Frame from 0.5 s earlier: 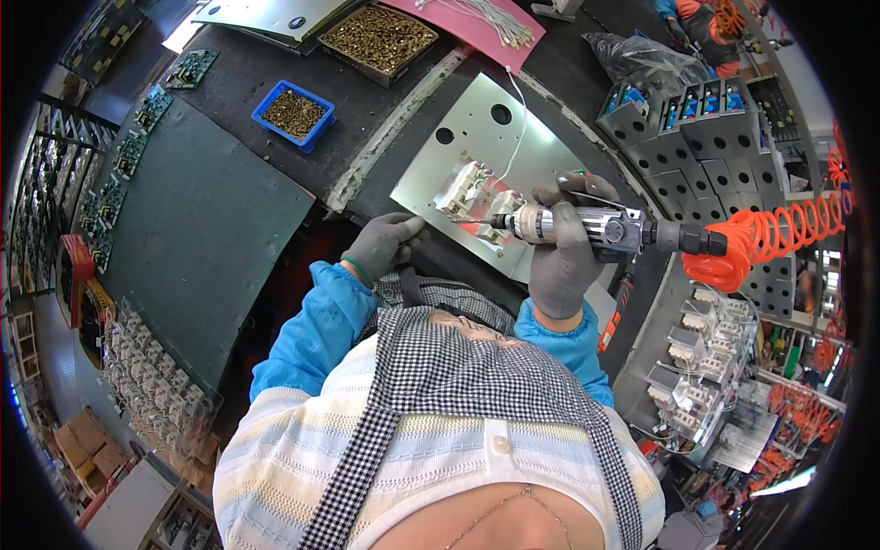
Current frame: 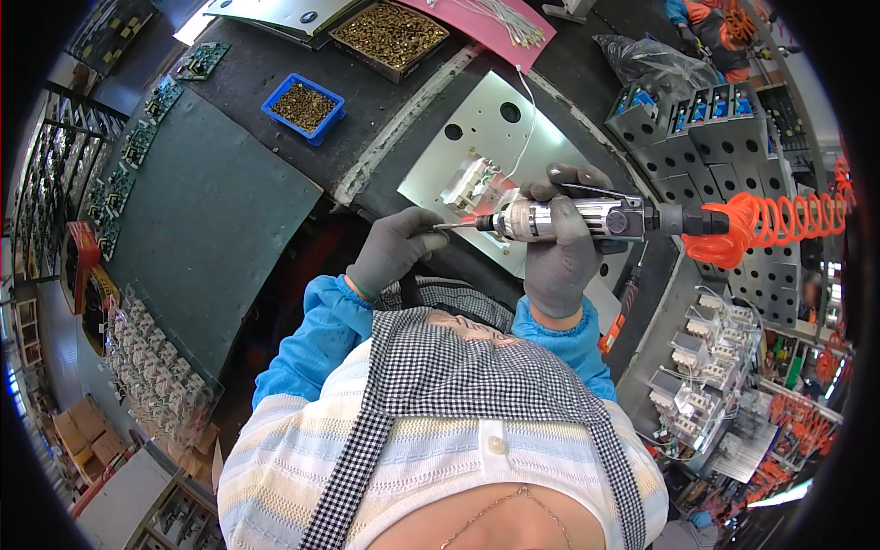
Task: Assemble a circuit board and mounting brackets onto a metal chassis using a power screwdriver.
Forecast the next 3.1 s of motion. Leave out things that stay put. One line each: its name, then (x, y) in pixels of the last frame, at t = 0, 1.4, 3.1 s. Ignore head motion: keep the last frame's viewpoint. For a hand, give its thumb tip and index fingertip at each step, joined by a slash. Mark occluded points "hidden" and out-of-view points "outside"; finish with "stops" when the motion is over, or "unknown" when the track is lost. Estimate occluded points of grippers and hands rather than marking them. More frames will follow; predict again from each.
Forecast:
silver pneumatic screwdriver: (583, 219) (517, 174) (705, 206)
left hand: (441, 239)/(442, 224) (417, 199)/(419, 205) (381, 43)/(384, 41)
right hand: (562, 205)/(583, 168) (458, 172)/(481, 141) (684, 192)/(702, 180)

